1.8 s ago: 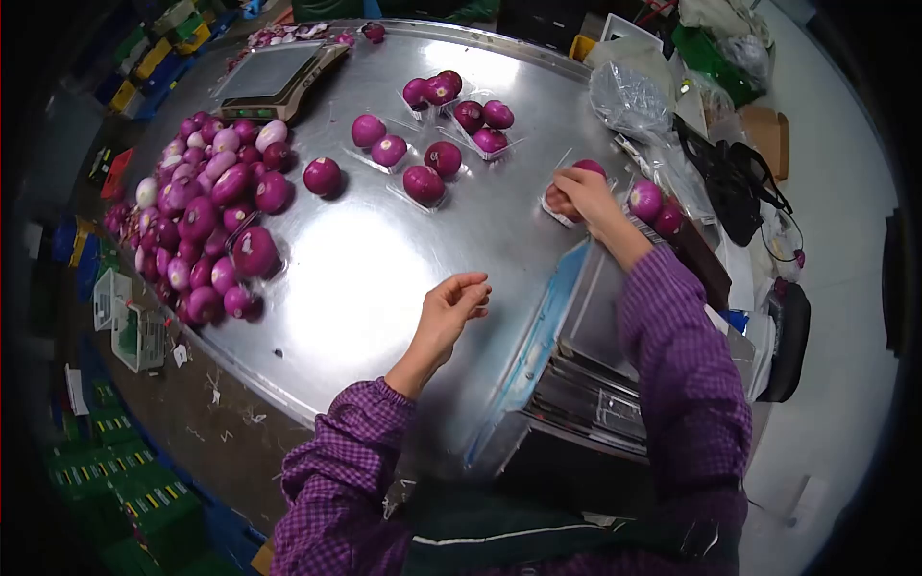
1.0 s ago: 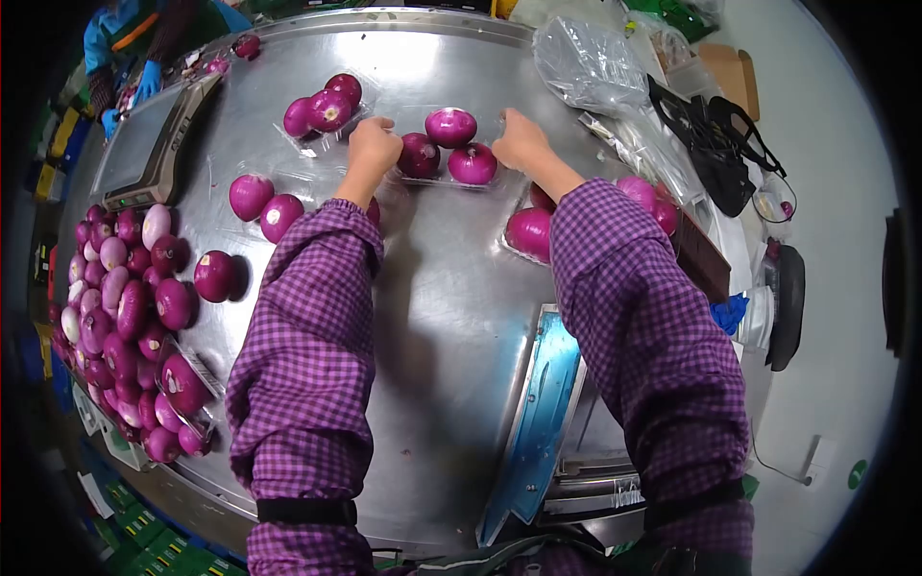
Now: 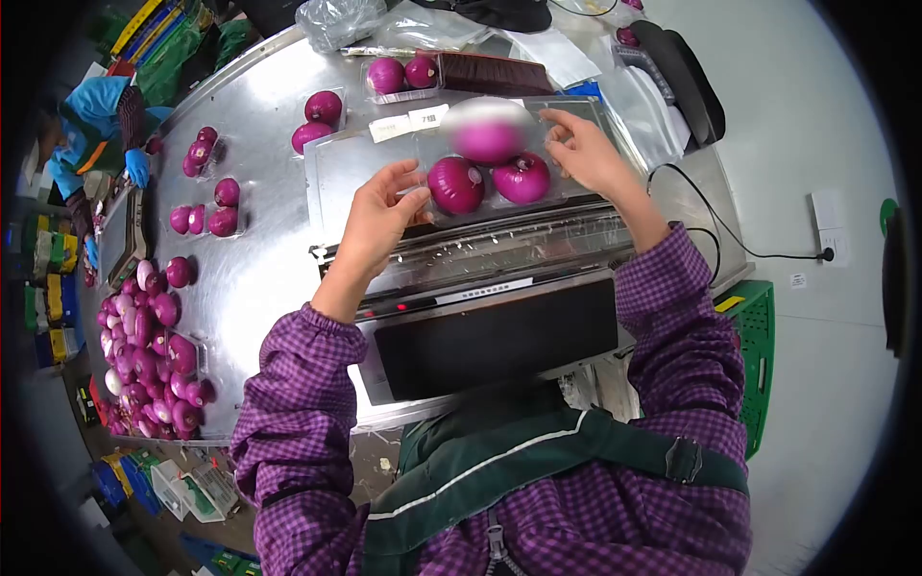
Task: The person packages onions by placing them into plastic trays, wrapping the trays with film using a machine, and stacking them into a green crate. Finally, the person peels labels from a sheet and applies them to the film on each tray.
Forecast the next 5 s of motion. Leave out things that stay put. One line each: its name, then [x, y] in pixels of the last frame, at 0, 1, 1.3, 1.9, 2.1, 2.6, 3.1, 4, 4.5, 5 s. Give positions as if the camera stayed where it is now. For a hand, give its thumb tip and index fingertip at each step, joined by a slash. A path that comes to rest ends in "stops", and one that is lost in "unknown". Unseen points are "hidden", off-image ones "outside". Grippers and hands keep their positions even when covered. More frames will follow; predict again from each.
clear tray of three red onions: [488, 166] [536, 160] [485, 172] [513, 334] [509, 353] [516, 390] [519, 410] [685, 354] [724, 388] hidden
clear wrapping film: [497, 252] [493, 131] [477, 195] [490, 253] stops
left hand: [422, 186]/[414, 164] [298, 107]/[321, 138] [430, 113]/[440, 136] [461, 312]/[469, 328] [464, 333]/[477, 348] [412, 396]/[425, 403] [520, 398]/[524, 391] [683, 344]/[679, 334] [658, 401]/[653, 390] [644, 390]/[641, 377]
right hand: [549, 146]/[543, 121] [695, 71]/[663, 46] [526, 114]/[525, 125] [578, 303]/[564, 304] [570, 327]/[556, 333] [633, 342]/[625, 359] [543, 415]/[530, 397] [719, 405]/[706, 372] [747, 401]/[736, 395] [724, 387]/[722, 392]

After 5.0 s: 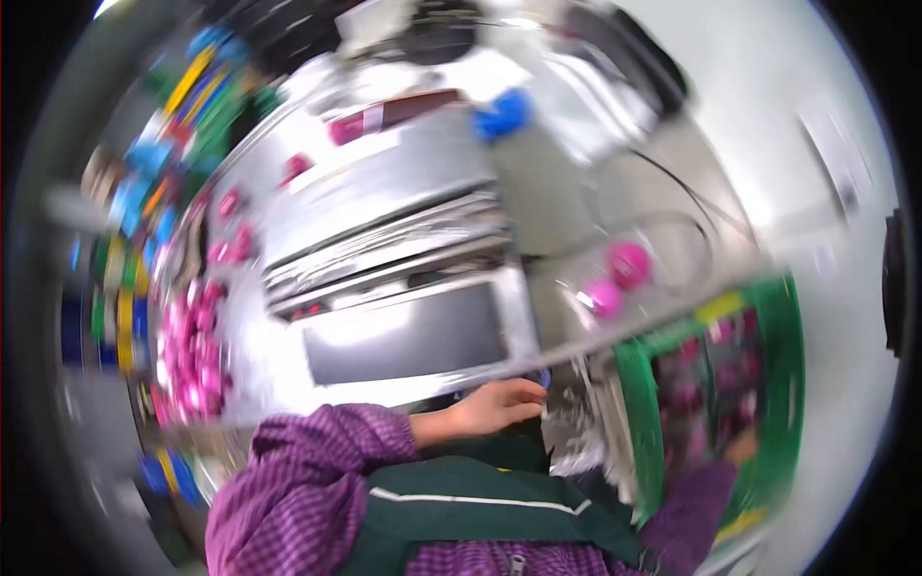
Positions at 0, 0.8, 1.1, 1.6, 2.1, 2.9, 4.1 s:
clear tray of three red onions: [230, 203] [230, 203] [240, 202] [264, 175] [285, 171] [340, 194] [336, 191]
clear wrapping film: [399, 265] [399, 265] [399, 265] [399, 265] [399, 265] [388, 250] [372, 209]
left hand: [535, 409]/[544, 395] [218, 230]/[220, 229] [214, 213]/[215, 215] [247, 188]/[245, 180] [226, 179]/[255, 174] [299, 270]/[295, 265] [299, 166]/[315, 174]
right hand: [748, 421]/[747, 428] [245, 201]/[246, 201] [244, 198]/[249, 199] [252, 165]/[267, 168] [270, 142]/[288, 140] [412, 219]/[430, 209] [358, 143]/[364, 139]

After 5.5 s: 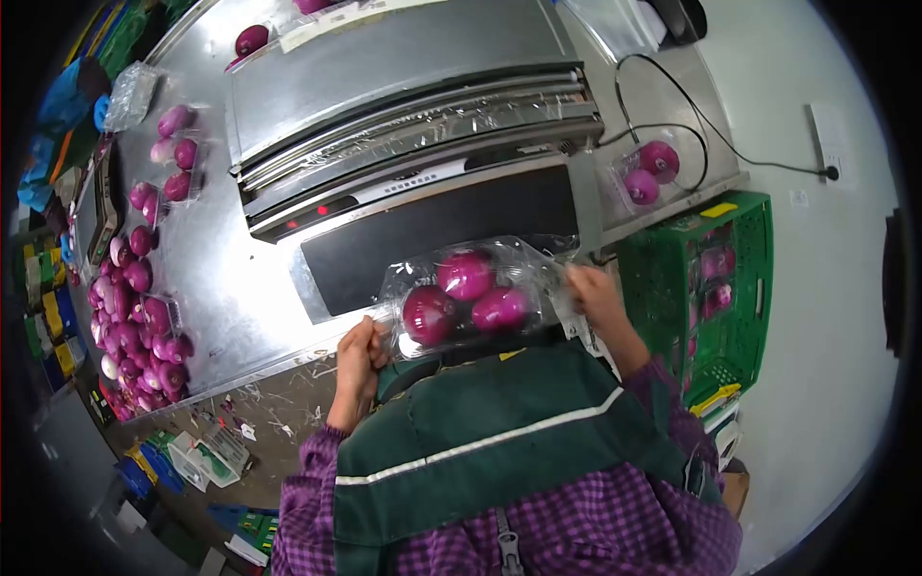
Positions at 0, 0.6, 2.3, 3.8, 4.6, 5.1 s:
clear tray of three red onions: [464, 295] [478, 355] hidden hidden hidden hidden
clear tray of two red onions: [182, 170] [182, 170] [182, 170] [199, 98] [376, 36] [376, 36]
clear wrapping film: [425, 135] [425, 135] [425, 135] hidden [409, 136] [390, 119]
left hand: [366, 317]/[378, 332] [404, 335]/[442, 304] [598, 273]/[587, 258] [180, 147]/[171, 109] [292, 175]/[277, 172] [222, 247]/[230, 243]
right hand: [571, 269]/[564, 285] [509, 350]/[498, 341] [759, 288]/[762, 287] [276, 43]/[276, 28] [522, 101]/[547, 93] [615, 4]/[589, 12]

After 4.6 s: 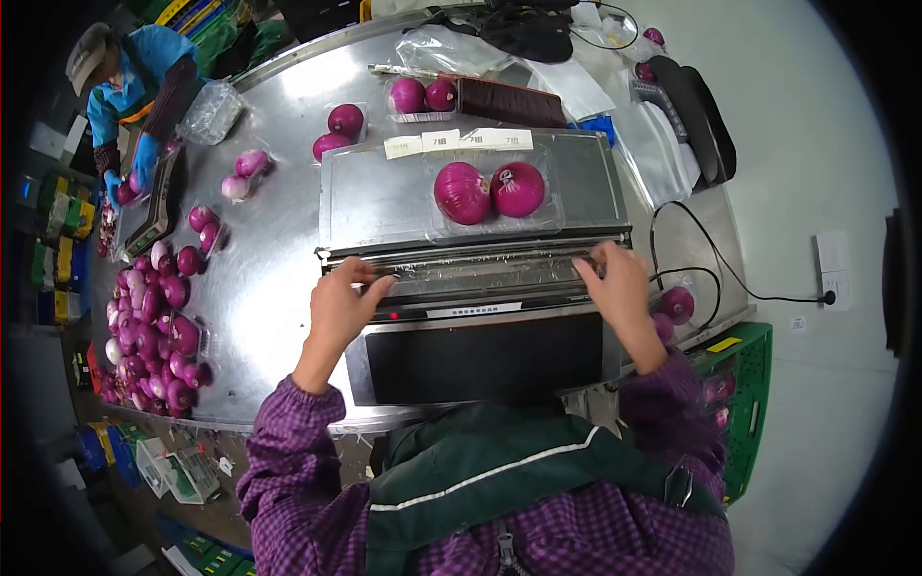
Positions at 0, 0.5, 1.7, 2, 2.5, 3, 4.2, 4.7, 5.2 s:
clear tray of two red onions: [490, 193] [490, 193] [499, 354] [495, 389] [496, 411] [522, 471] [718, 481] [709, 476] [708, 478]
clear wrapping film: [483, 269] [500, 283] [492, 270] [492, 270] [492, 270] [492, 270] hidden hidden hidden
left hand: [384, 281]/[368, 273] [356, 350]/[368, 351] [431, 310]/[455, 332] [420, 407]/[435, 414] [450, 415]/[456, 415] [487, 443]/[493, 431] [668, 431]/[657, 429] [685, 438]/[678, 436] [677, 464]/[670, 464]
right hand: [580, 261]/[601, 256] [674, 234]/[656, 237] [544, 328]/[534, 343] [578, 380]/[572, 394] [538, 399]/[530, 401] [549, 452]/[539, 453] [728, 491]/[724, 494] [707, 471]/[719, 482] outside/[663, 573]

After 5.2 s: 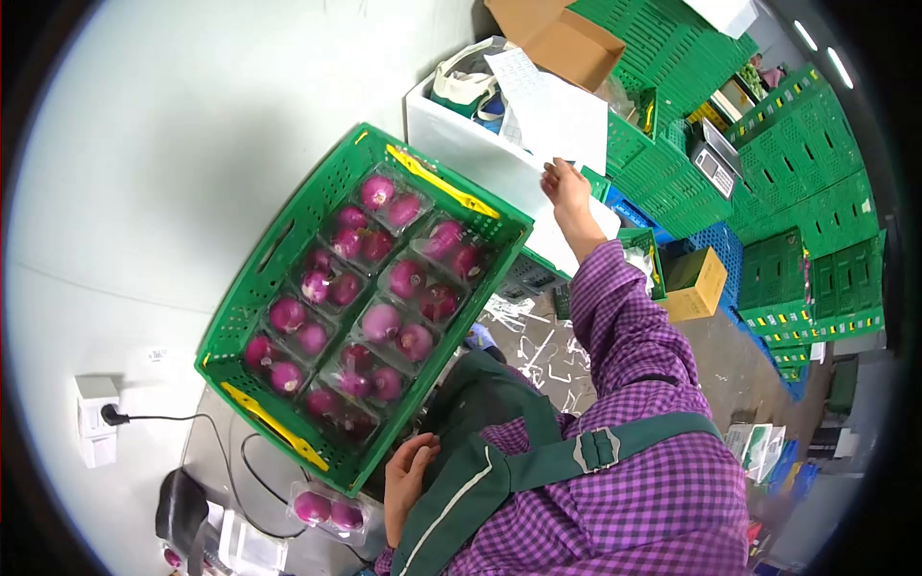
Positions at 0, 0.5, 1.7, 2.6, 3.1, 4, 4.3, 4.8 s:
sheet of labels: [536, 108] [526, 104] [454, 372] [436, 466] [432, 478] [433, 453] [438, 449] [444, 440]
small label sticker: hidden hidden hidden [381, 417] [320, 417] stops
small label sticker: hidden hidden hidden hidden hidden [395, 407] [343, 366] [342, 366]
left hand: [427, 450]/[430, 437] [502, 322]/[496, 313] [446, 457]/[398, 467] [434, 522]/[437, 522] [438, 519]/[441, 521] [425, 500]/[429, 500] [433, 501]/[436, 502] [433, 493]/[437, 496]
right hand: [558, 158]/[551, 159] [569, 134]/[575, 132] [439, 251]/[422, 246] [381, 409]/[373, 410] [317, 420]/[311, 414] [397, 397]/[390, 401] [340, 364]/[336, 358] [407, 391]/[398, 394]

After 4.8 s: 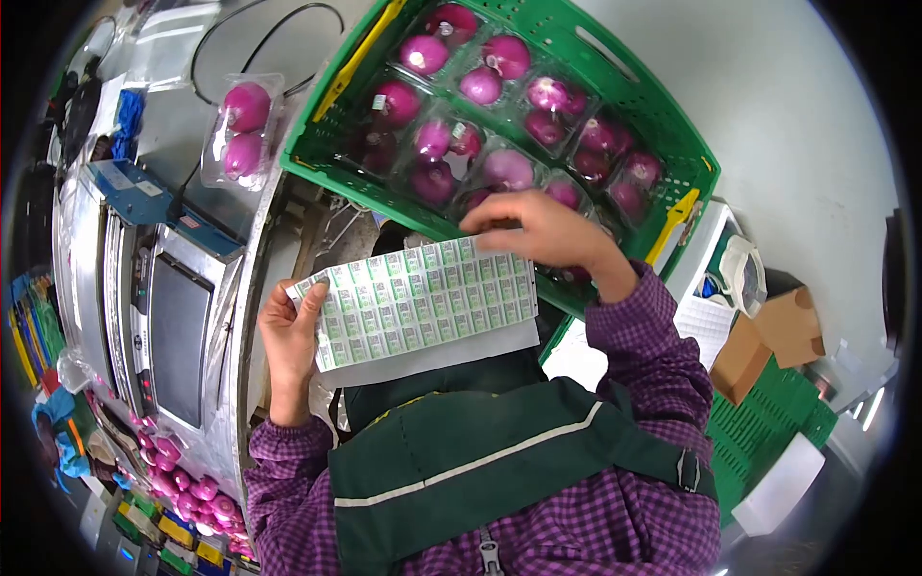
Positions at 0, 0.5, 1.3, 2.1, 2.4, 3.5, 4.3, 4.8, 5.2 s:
sheet of labels: [424, 307] [454, 319] [469, 320] [502, 326] [509, 328] [513, 329] [524, 320] [523, 304] [524, 286]
small label sticker: [467, 246] [524, 198] [501, 172] stops
small label sticker: hidden hidden hidden hidden hidden hidden [547, 275] [545, 262] [642, 167]
left hand: [320, 288]/[316, 293] [356, 291]/[353, 294] [379, 284]/[373, 281] [423, 282]/[417, 279] [434, 281]/[428, 278] [439, 279]/[434, 281] [455, 259]/[453, 256] [454, 244]/[452, 238] [445, 230]/[441, 224]
right hand: [485, 244]/[471, 227] [535, 197]/[531, 195] [520, 265]/[511, 251] [563, 194]/[569, 189] [562, 267]/[552, 257] [602, 228]/[609, 224] [553, 292]/[554, 275] [551, 273]/[553, 259] [648, 170]/[647, 169]

